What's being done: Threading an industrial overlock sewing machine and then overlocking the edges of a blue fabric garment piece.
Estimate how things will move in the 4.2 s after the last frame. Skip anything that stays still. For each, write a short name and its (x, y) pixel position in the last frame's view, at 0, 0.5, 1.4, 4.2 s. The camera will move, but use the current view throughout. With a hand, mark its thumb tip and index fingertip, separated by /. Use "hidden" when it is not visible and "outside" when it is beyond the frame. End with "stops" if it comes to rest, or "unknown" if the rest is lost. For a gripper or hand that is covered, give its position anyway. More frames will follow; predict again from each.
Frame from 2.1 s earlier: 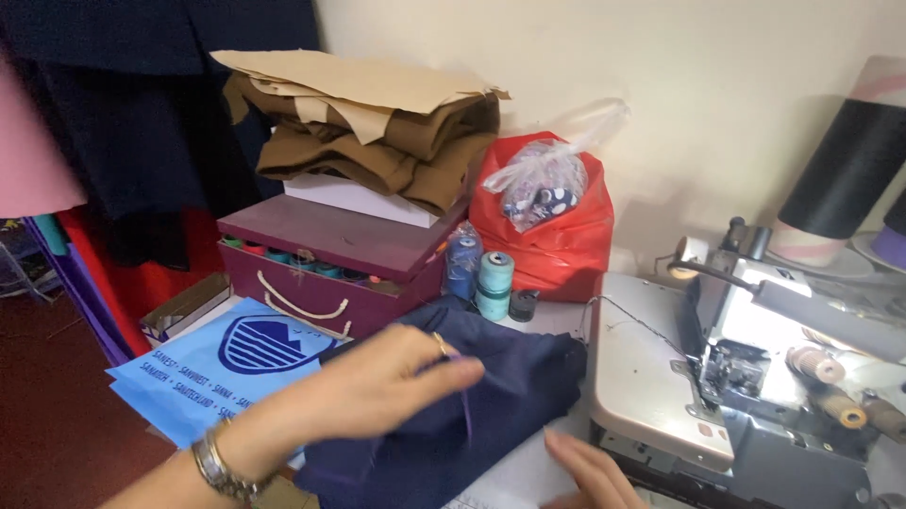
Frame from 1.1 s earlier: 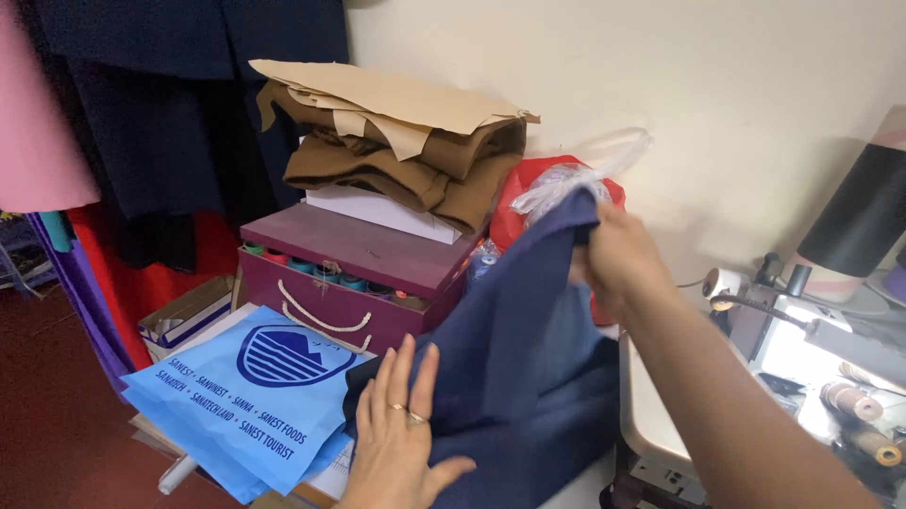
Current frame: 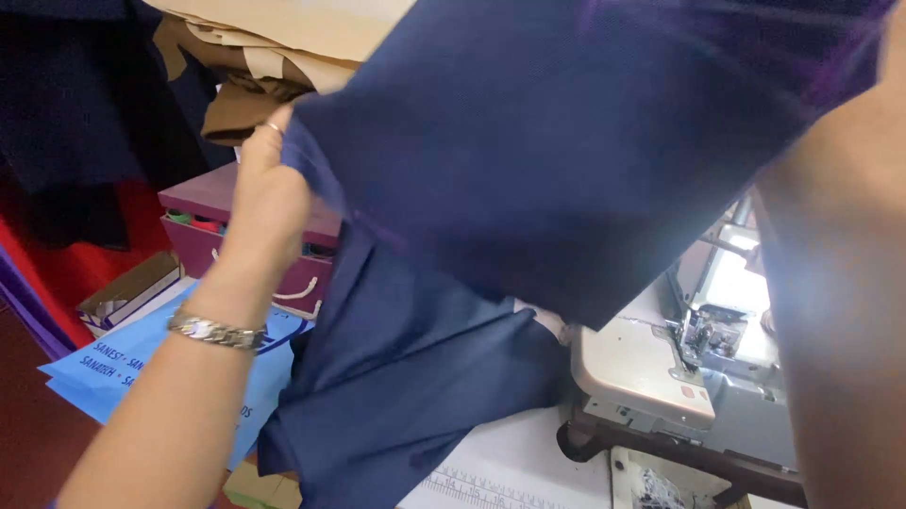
navy blue fabric garment piece: (495, 226) (449, 381) (562, 417) (443, 363)
left hand: (328, 153)/(354, 118) (477, 344)/(470, 239) (586, 306)/(615, 287) (425, 442)/(416, 390)
right hand: (594, 46)/(603, 95) (452, 251)/(513, 299) (694, 462)/(658, 443) (479, 460)/(464, 435)

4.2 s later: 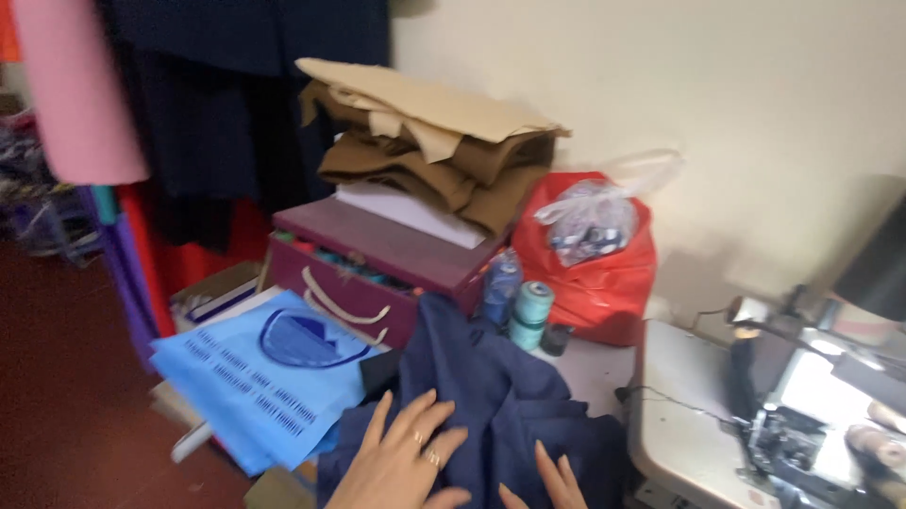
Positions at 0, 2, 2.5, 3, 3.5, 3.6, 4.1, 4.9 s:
navy blue fabric garment piece: (488, 410) (476, 438) stops
left hand: (464, 483)/(461, 430) outside unknown
right hand: outside/(495, 491) outside/(517, 491) outside/(533, 486) outside/(510, 494) outside/(516, 492) outside/(521, 488) outside/(537, 475) (548, 461)/(530, 441)

